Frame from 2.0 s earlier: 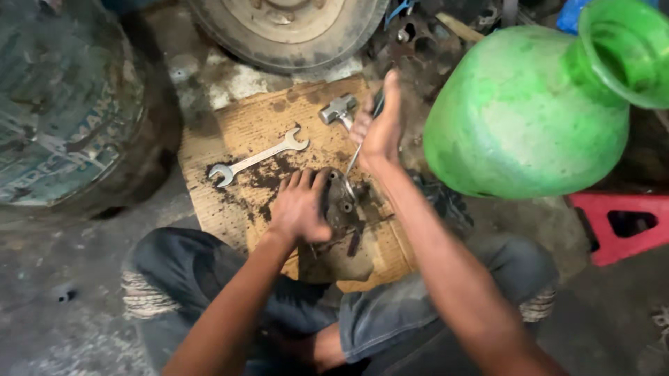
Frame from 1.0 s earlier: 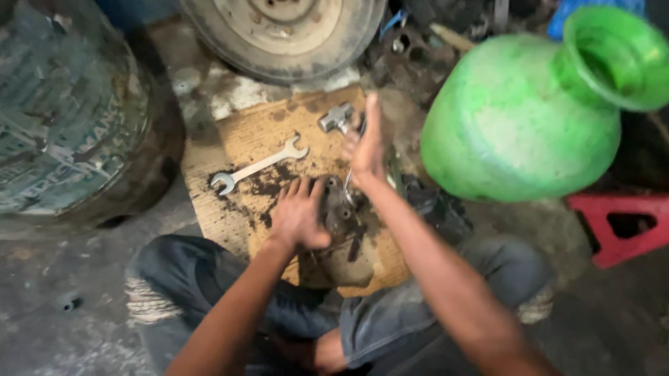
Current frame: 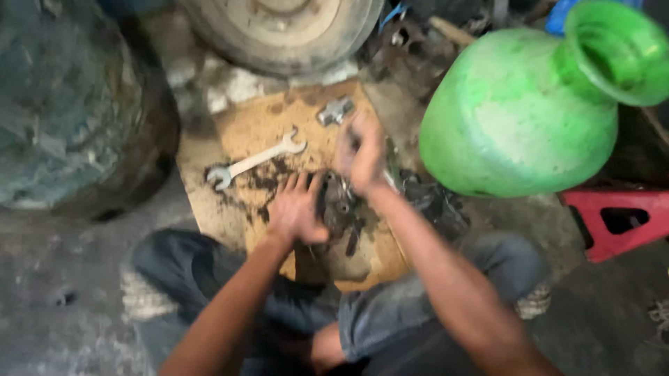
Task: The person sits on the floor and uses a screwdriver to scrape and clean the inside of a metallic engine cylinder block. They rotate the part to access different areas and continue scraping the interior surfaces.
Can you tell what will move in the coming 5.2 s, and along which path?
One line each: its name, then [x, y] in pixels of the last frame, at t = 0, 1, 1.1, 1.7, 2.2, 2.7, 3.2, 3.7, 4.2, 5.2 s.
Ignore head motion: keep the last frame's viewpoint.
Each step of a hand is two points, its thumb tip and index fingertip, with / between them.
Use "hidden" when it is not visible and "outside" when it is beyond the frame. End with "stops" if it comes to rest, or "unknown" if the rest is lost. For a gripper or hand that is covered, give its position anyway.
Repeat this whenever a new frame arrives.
green-handled screwdriver: [349, 155] [361, 150] [347, 160] [357, 155] [356, 159] [360, 152] [353, 162] [358, 155] [353, 165] [378, 162]
right hand: [363, 111]/[347, 136] [381, 111]/[361, 142] [365, 118]/[354, 141] [384, 112]/[362, 142] [386, 104]/[367, 132] [389, 102]/[366, 134] [372, 110]/[356, 135] [396, 105]/[382, 125] [377, 106]/[358, 134] [427, 123]/[398, 141]

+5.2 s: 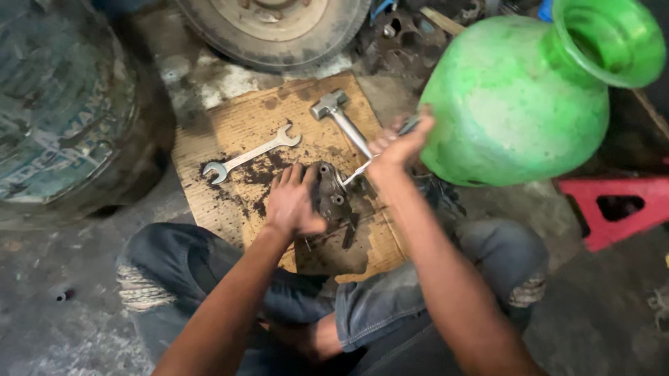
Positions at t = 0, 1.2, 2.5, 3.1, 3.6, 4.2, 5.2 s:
green-handled screwdriver: [378, 154] [350, 164] [358, 147] [368, 145] [362, 157] [353, 164] [354, 163]
left hand: [317, 223]/[314, 160] [324, 222]/[318, 162] [320, 225]/[316, 165] [321, 225]/[319, 162] [344, 207]/[311, 159] [343, 188]/[317, 171] [342, 191]/[317, 170]
right hand: [427, 113]/[398, 132] [374, 109]/[363, 134] [401, 92]/[376, 119] [393, 120]/[378, 143] [390, 124]/[380, 151] [380, 131]/[373, 154] [372, 136]/[368, 157]

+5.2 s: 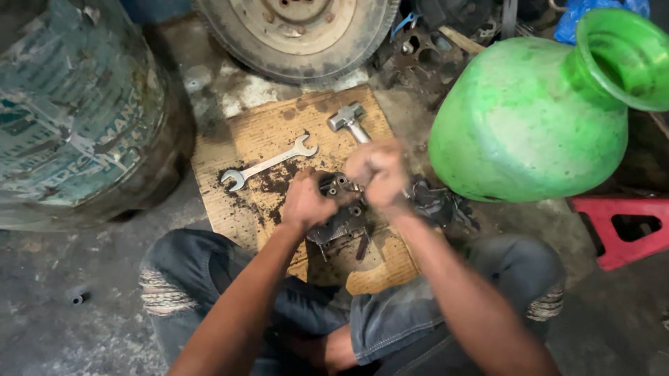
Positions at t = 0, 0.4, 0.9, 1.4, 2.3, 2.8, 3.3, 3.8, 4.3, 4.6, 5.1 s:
green-handled screwdriver: [366, 175] [358, 184] [374, 179] [375, 158] [376, 155] [367, 168] [376, 154] [364, 172] [352, 148] [361, 125] [340, 168]
left hand: [351, 202]/[326, 180] [347, 200]/[325, 178] [354, 200]/[316, 173] [350, 202]/[325, 181] [351, 198]/[326, 177] [348, 200]/[328, 180] [354, 200]/[326, 179] [355, 201]/[329, 181] [331, 183]/[308, 170] [283, 170]/[286, 174] [293, 172]/[288, 176]
right hand: [385, 149]/[380, 170] [374, 156]/[367, 178] [390, 182]/[380, 170] [375, 165]/[382, 154] [378, 159]/[380, 146] [376, 170]/[378, 158] [381, 164]/[384, 153] [378, 172]/[382, 164] [363, 160]/[358, 144] [357, 114]/[357, 98] [353, 131]/[349, 159]

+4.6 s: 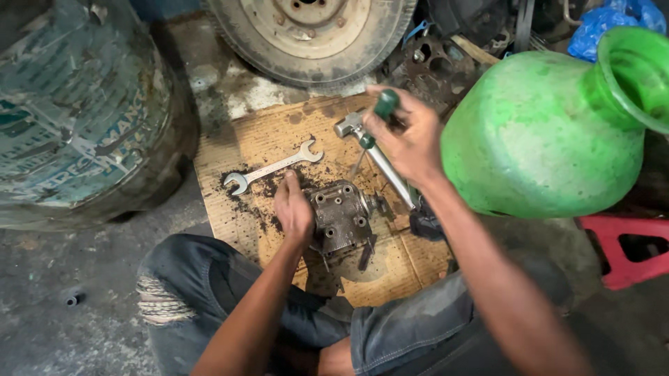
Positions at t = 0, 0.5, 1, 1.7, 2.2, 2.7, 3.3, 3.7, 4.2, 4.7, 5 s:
green-handled screwdriver: [371, 134] [348, 178] [370, 181] [350, 204] [375, 202] [360, 203] [351, 207] [370, 193] [380, 189] stops
left hand: [287, 172]/[289, 176] [297, 175]/[291, 178] [297, 174]/[286, 178] [301, 174]/[289, 179] [302, 170]/[288, 175] [303, 172]/[295, 179] stops
right hand: [368, 123]/[368, 106] [363, 141]/[357, 169] [367, 162]/[358, 189] [348, 201]/[354, 212] [375, 194]/[376, 209] [367, 197]/[368, 213] [356, 193]/[360, 209] [380, 179]/[380, 199] [400, 161]/[399, 183] [443, 141]/[429, 162] [422, 145]/[416, 166]

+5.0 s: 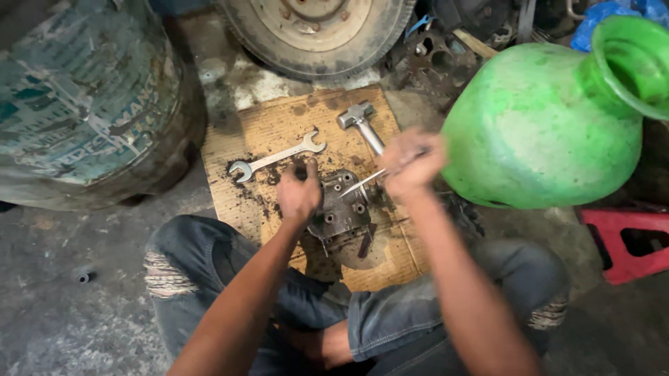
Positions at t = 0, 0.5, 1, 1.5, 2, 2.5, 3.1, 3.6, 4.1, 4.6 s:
green-handled screwdriver: [385, 170] [391, 155] [388, 165] [372, 172] [390, 168] [394, 166] [384, 173] [391, 172] stops
right hand: [422, 130]/[416, 151] [428, 125]/[423, 146] [434, 127]/[429, 146] [424, 130]/[421, 148] stops

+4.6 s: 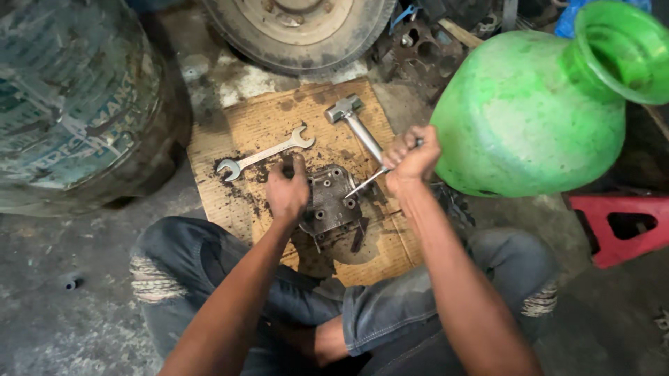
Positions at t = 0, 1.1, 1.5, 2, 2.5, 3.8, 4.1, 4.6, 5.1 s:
green-handled screwdriver: [386, 168] [381, 174] [383, 170] [383, 166] [386, 178] [340, 180] [343, 183] [345, 190] [382, 177]
metal engine cylinder block: [331, 203] [330, 204] [331, 200] [333, 201] [333, 203] [336, 207] [336, 207] [326, 205] [339, 229]
left hand: [298, 156]/[292, 165] [297, 157]/[288, 163] [296, 156]/[282, 163] [299, 154]/[283, 162] [302, 157]/[290, 162] [300, 154]/[295, 163] [301, 154]/[291, 161] [306, 171]/[309, 178] [315, 210]/[285, 218]
right hand: [416, 128]/[413, 145] [417, 129]/[413, 147] [418, 132]/[413, 149] [417, 133]/[413, 150] [416, 132]/[411, 148] [356, 148]/[362, 166] [363, 143]/[367, 159] [362, 149]/[366, 165] [409, 126]/[407, 144]

